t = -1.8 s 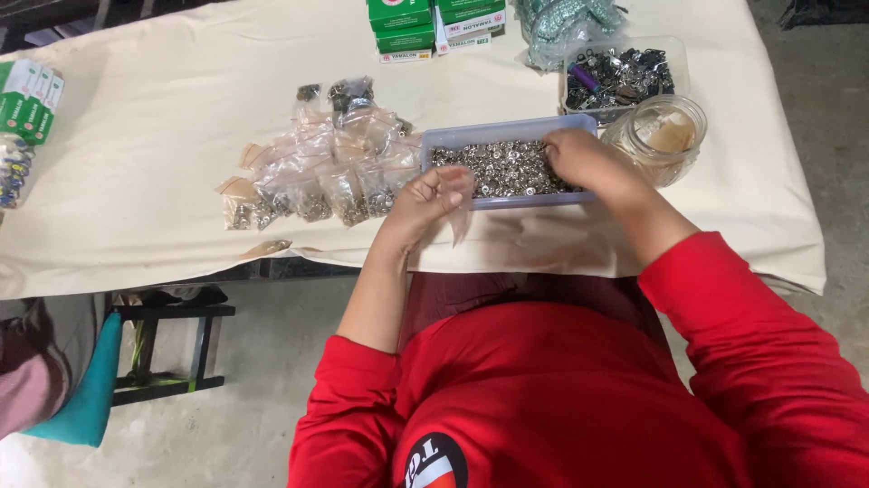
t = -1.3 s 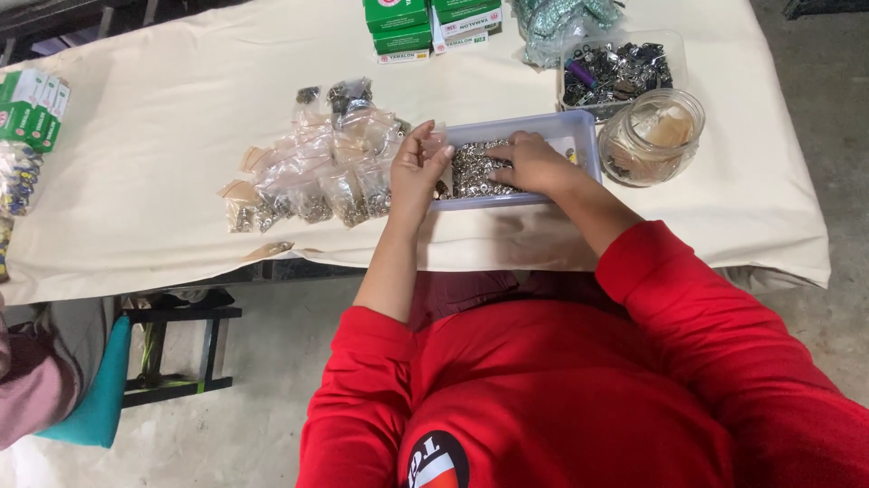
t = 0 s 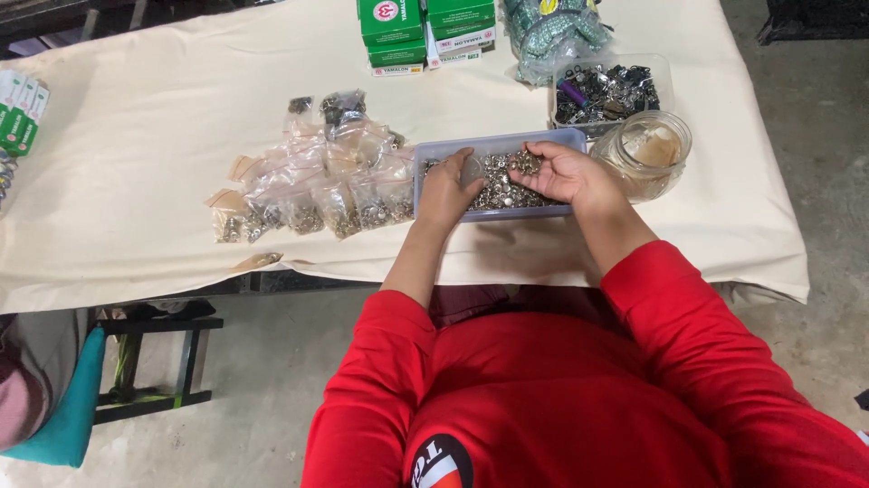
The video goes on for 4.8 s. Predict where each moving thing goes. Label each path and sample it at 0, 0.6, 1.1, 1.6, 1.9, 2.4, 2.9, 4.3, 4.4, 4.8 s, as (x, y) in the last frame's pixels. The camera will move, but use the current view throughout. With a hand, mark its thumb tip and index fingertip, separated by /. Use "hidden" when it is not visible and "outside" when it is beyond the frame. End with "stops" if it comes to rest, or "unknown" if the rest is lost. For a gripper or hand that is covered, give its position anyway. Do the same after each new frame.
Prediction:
handful of silver snap buttons: (525, 163) (517, 153) (511, 150) (510, 154) (510, 158) (510, 153) (506, 156) (498, 158) (498, 157) (511, 158)
right hand: (527, 148)/(525, 145) (516, 144)/(513, 132) (500, 148)/(500, 135) (503, 154)/(497, 141) (500, 156)/(493, 145) (506, 154)/(497, 141) (500, 152)/(493, 142) (496, 157)/(489, 144) (497, 157)/(489, 145) (506, 155)/(500, 142)

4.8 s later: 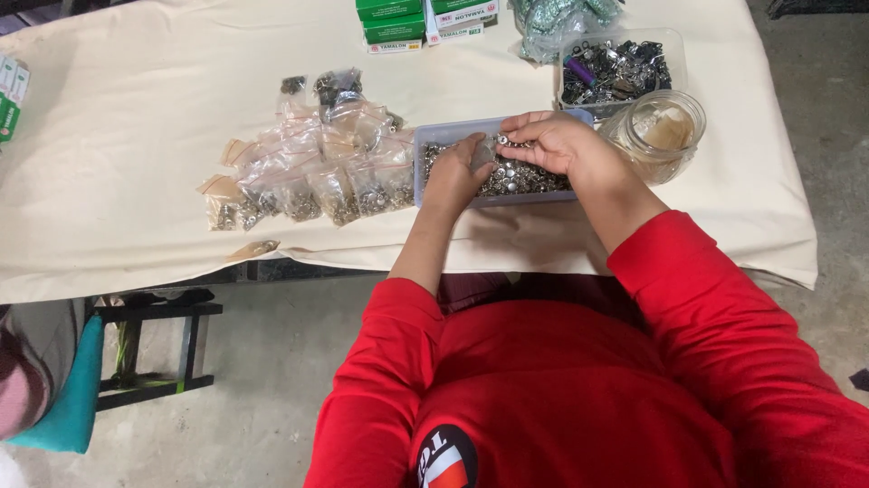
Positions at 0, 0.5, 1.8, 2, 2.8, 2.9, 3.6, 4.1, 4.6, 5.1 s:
handful of silver snap buttons: (513, 142) (511, 142) (501, 142) (500, 143) (494, 146) (494, 143) (496, 141) (497, 142) (517, 140) (502, 135)

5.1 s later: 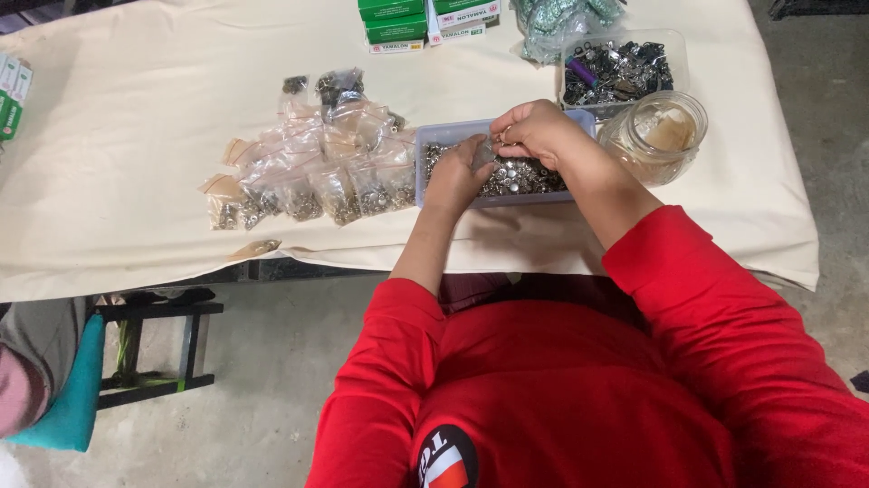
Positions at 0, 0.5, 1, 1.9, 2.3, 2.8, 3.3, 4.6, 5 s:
right hand: (503, 139)/(491, 128) (505, 141)/(494, 129) (513, 129)/(502, 119) (502, 143)/(490, 131) (513, 138)/(497, 124) (500, 146)/(486, 134) (506, 136)/(493, 125) (522, 184)/(518, 169) (536, 154)/(525, 143)

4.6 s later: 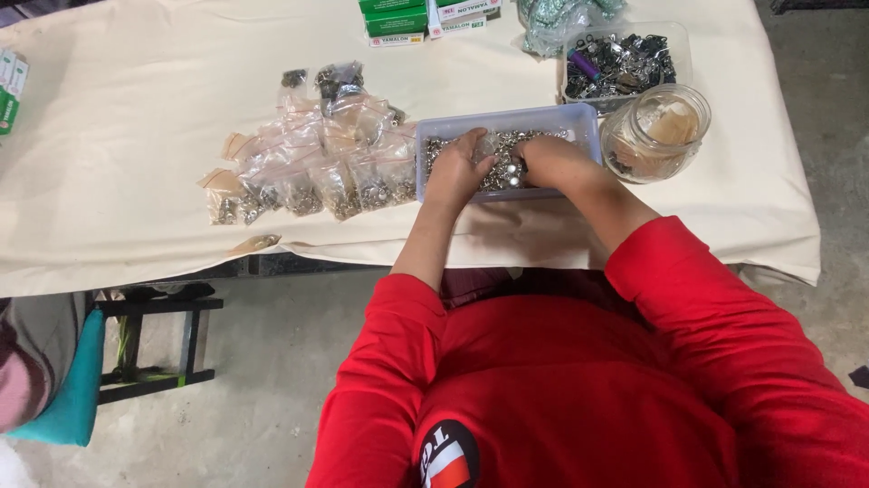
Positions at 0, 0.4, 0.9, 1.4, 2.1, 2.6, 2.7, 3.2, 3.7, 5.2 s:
handful of silver snap buttons: hidden (535, 148) (532, 143) (500, 140) (505, 134) (517, 135) (512, 138) (497, 134) (494, 134) hidden
right hand: (524, 180)/(520, 164) (538, 150)/(528, 138) (533, 138)/(524, 130) (501, 133)/(492, 125) (508, 136)/(495, 125) (512, 131)/(501, 112) (515, 140)/(501, 117) (503, 148)/(484, 128) (499, 142)/(478, 121) (509, 136)/(481, 124)

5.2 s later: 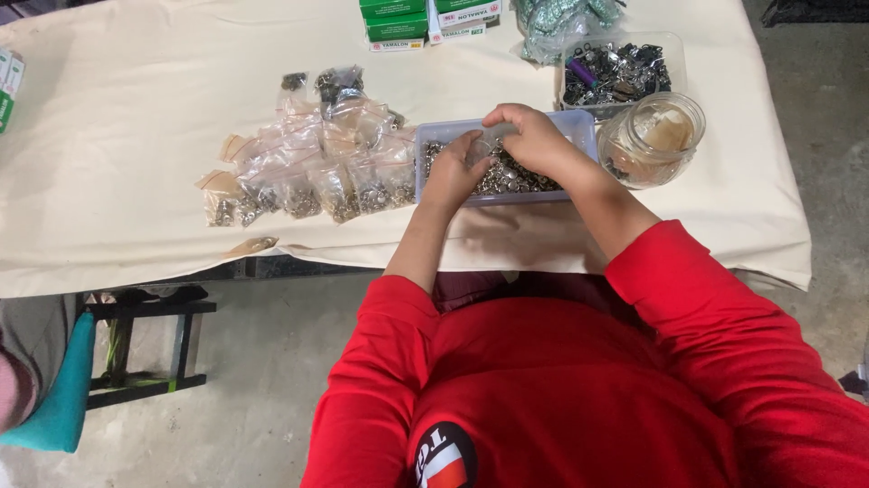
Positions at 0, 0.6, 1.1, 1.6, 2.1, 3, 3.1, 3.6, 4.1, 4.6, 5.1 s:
small clear zip bag: (486, 145) (492, 149) (495, 149) (370, 173) (266, 192) (277, 189) (275, 185) (288, 185) stops
left hand: (491, 164)/(482, 134) (503, 166)/(499, 134) (516, 168)/(510, 163) (399, 164)/(397, 161) (260, 202)/(259, 203) (301, 216)/(264, 203) (296, 216)/(261, 198) (298, 214)/(261, 201) (370, 191)/(335, 163) (419, 193)/(400, 159) (437, 192)/(422, 158)
right hand: (508, 140)/(481, 127) (498, 141)/(495, 136) (500, 140)/(502, 138) (547, 178)/(540, 164) (624, 209)/(610, 199) (619, 226)/(608, 216) (622, 229)/(609, 217) (701, 129)/(695, 122) (666, 136)/(659, 123) (687, 121)/(683, 117) (680, 109)/(673, 117)

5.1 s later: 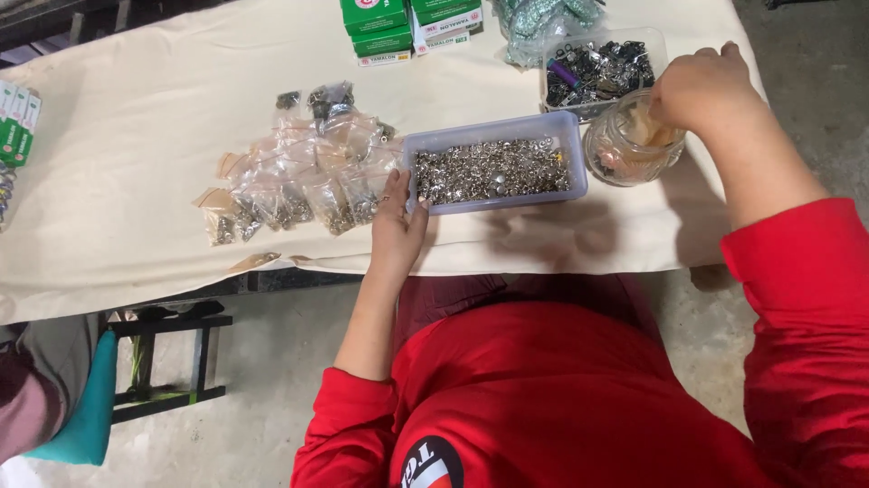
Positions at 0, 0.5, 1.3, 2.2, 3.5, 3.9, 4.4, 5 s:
small clear zip bag: (648, 122) (621, 105) (505, 202) (501, 277) (423, 155) (427, 146) (460, 161) (464, 166)
left hand: (424, 204)/(409, 172) (529, 207)/(531, 181) (494, 187)/(497, 173) (516, 234)/(538, 243) (432, 145)/(413, 121) (438, 140)/(417, 122) (477, 171)/(455, 134) (476, 184)/(462, 143)
right hand: (665, 107)/(660, 114) (650, 96)/(639, 101) (552, 196)/(555, 172) (524, 245)/(514, 247) (463, 162)/(472, 201) (452, 197)/(461, 201) (513, 187)/(505, 153) (516, 175)/(510, 166)

